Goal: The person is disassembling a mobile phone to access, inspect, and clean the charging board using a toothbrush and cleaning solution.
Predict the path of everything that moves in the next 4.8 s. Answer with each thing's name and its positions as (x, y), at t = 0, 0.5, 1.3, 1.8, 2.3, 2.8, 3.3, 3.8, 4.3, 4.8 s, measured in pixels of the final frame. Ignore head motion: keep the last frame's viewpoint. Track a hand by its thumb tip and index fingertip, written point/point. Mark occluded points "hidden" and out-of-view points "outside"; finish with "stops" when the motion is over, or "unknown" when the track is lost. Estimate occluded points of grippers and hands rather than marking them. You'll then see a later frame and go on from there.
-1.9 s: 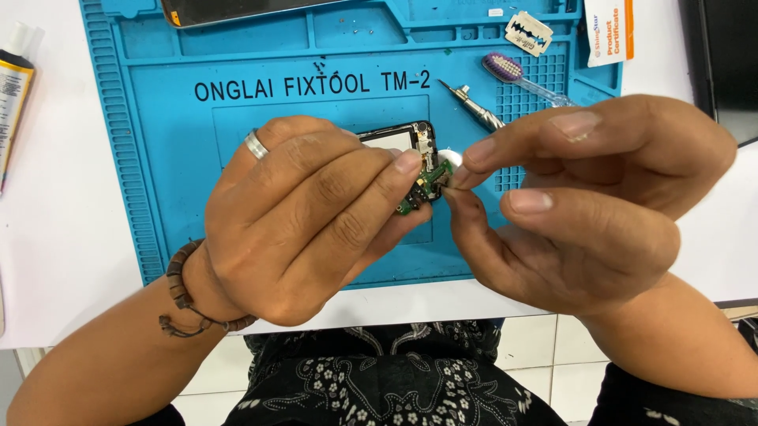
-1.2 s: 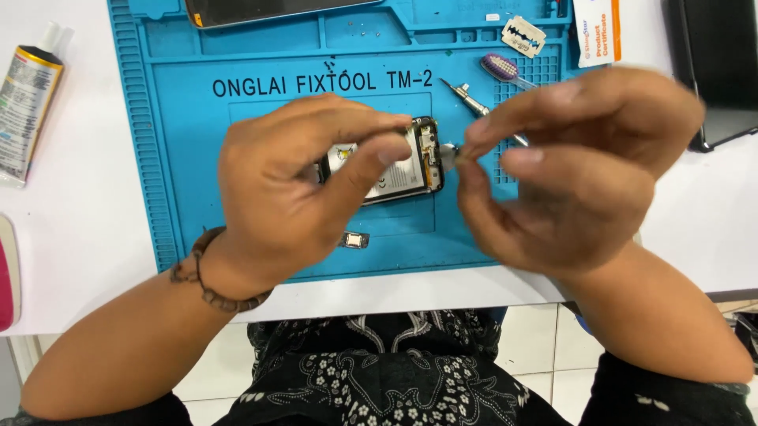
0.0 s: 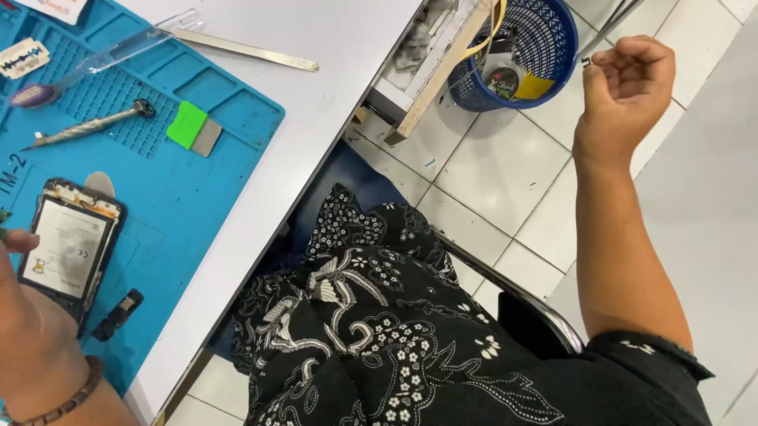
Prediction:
small green charging board: (4, 219) outside outside outside outside (0, 260) (8, 261) (15, 260) (10, 263) (10, 267)
thin rounded metal pry pick: (100, 185) (100, 185) (100, 185) (87, 181) (42, 228) (50, 223) (46, 225) (43, 231) (42, 223) (45, 230)
left hand: (7, 244)/(30, 241) outside outside outside (1, 275)/outside (21, 276)/outside (16, 272)/(5, 263) (23, 267)/(12, 263) (19, 271)/(6, 264) (19, 273)/(8, 271)
right hand: (599, 63)/(622, 50) (532, 3)/outside (95, 188)/(75, 173) (106, 184)/(97, 171) (38, 226)/(43, 215) (55, 222)/(48, 212) (54, 220)/(40, 213) (51, 221)/(34, 215) (46, 216)/(40, 208) (50, 228)/(40, 220)

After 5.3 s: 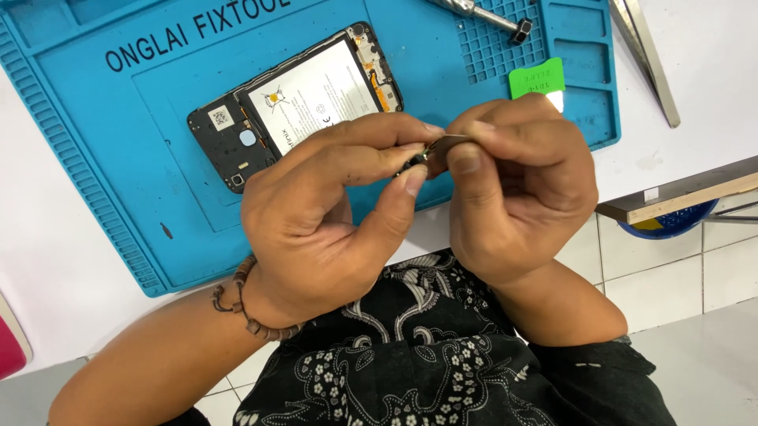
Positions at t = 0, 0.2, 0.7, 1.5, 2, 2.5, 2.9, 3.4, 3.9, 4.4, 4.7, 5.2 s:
thin rounded metal pry pick: (450, 143) (454, 137) (452, 132) (454, 128) (437, 134) (433, 135) (447, 132) (436, 135) (436, 133) (443, 136) (451, 128) (436, 133)
right hand: (467, 140)/(479, 132) (470, 138)/(481, 130) (466, 132)/(475, 125) (460, 134)/(468, 124) (457, 131)/(464, 124) (460, 132)/(465, 123) (459, 133)/(467, 127) (460, 129)/(465, 124) (458, 128)/(462, 124) (464, 131)/(467, 126) (464, 131)/(470, 124) (457, 131)/(463, 125)

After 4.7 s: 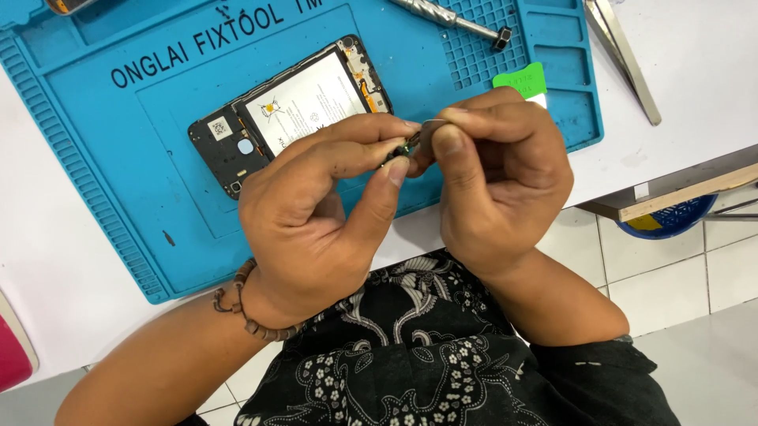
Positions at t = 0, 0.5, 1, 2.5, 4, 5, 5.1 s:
small green charging board: (402, 150) (398, 148) (398, 148) (401, 149) (394, 147) (431, 157) (430, 157)
thin rounded metal pry pick: (434, 129) (421, 135) (419, 137) (435, 127) (440, 141) (466, 150) (463, 147)
left hand: (401, 166)/(395, 154) (399, 163)/(391, 151) (402, 164)/(390, 156) (400, 166)/(387, 157) (385, 161)/(381, 156) (397, 163)/(419, 148) (395, 164)/(419, 150)
right hand: (446, 132)/(451, 125) (440, 132)/(445, 126) (440, 135)/(446, 128) (452, 128)/(456, 126) (455, 137)/(465, 130) (486, 147)/(488, 138) (480, 144)/(487, 136)

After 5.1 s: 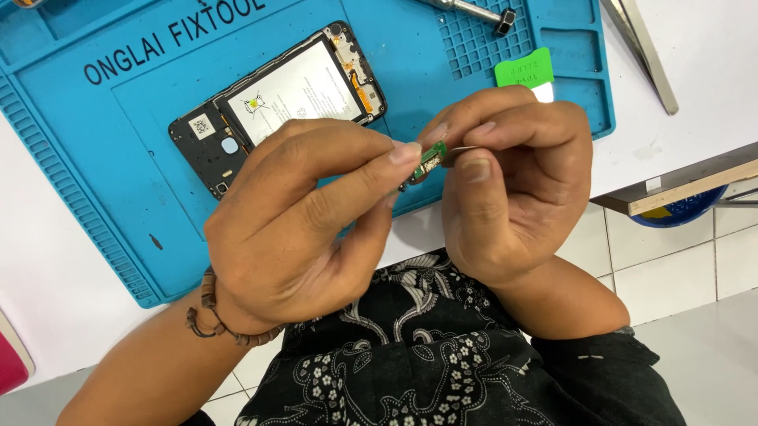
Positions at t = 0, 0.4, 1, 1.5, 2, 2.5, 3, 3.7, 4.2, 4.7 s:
small green charging board: (423, 166) (396, 156) (380, 162) (378, 167) (385, 166) stops
thin rounded metal pry pick: (459, 154) (440, 149) (429, 154) (421, 153) (420, 157) (418, 157) (414, 157) (416, 157) (426, 155) (418, 155)
left hand: (385, 172)/(410, 160) (392, 166)/(383, 120) (386, 171)/(379, 173) (385, 176)/(376, 177) (390, 175)/(381, 178) stops
right hand: (478, 151)/(486, 141) (456, 147)/(473, 136) (446, 153)/(457, 144) (434, 153)/(447, 144) (430, 154)/(446, 149) (429, 157)/(443, 150) (426, 156)/(441, 152) (426, 152)/(444, 149) stops

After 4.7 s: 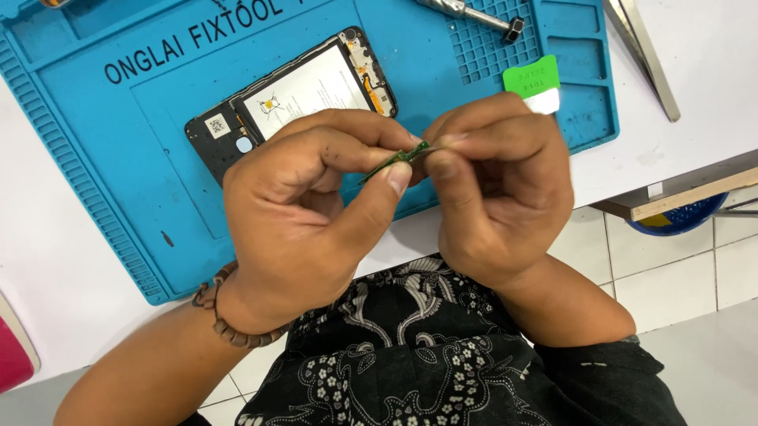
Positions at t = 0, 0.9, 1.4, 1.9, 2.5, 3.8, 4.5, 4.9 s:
thin rounded metal pry pick: (429, 153) (414, 152) (430, 151) (418, 149) (417, 151) (413, 147) (428, 153) (422, 151)
right hand: (440, 148)/(456, 146) (425, 155)/(443, 152) (438, 152)/(456, 149) (429, 151)/(445, 149) (423, 152)/(439, 151) (422, 152)/(437, 151) (441, 149)/(454, 146) (427, 153)/(440, 151)

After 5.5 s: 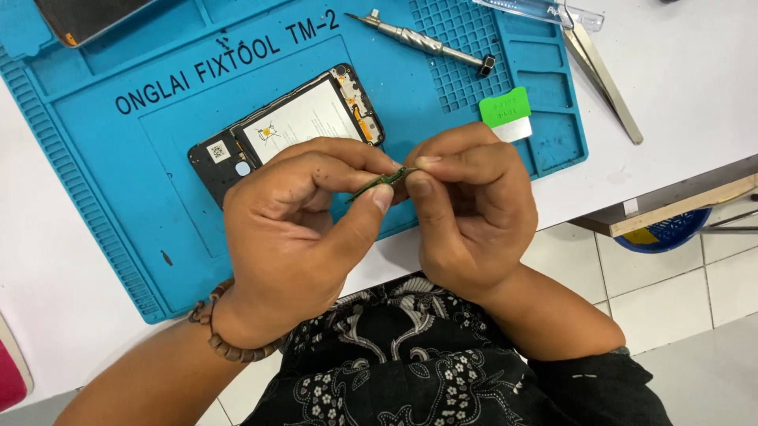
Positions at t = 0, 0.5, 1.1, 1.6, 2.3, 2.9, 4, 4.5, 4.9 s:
small green charging board: (378, 182) (381, 184) (315, 175) (389, 180) (383, 186) (375, 182) (378, 186) (375, 179) (370, 173)
thin rounded metal pry pick: (411, 173) (415, 174) (418, 179) (423, 170) (411, 180) (403, 172) (406, 180) (441, 175) (410, 173)
left hand: (386, 189)/(380, 192) (391, 192)/(384, 195) (324, 180)/(315, 187) (385, 188)/(378, 191) (387, 188)/(387, 193) (381, 185)/(380, 192) (387, 187)/(387, 195) (381, 186)/(379, 186) (374, 180)/(368, 181)
right hand: (416, 175)/(428, 174) (423, 177)/(434, 175) (420, 196)/(432, 175) (427, 181)/(435, 169) (418, 177)/(428, 173) (409, 174)/(418, 171) (414, 177)/(422, 175) (449, 172)/(457, 169) (423, 172)/(425, 162)

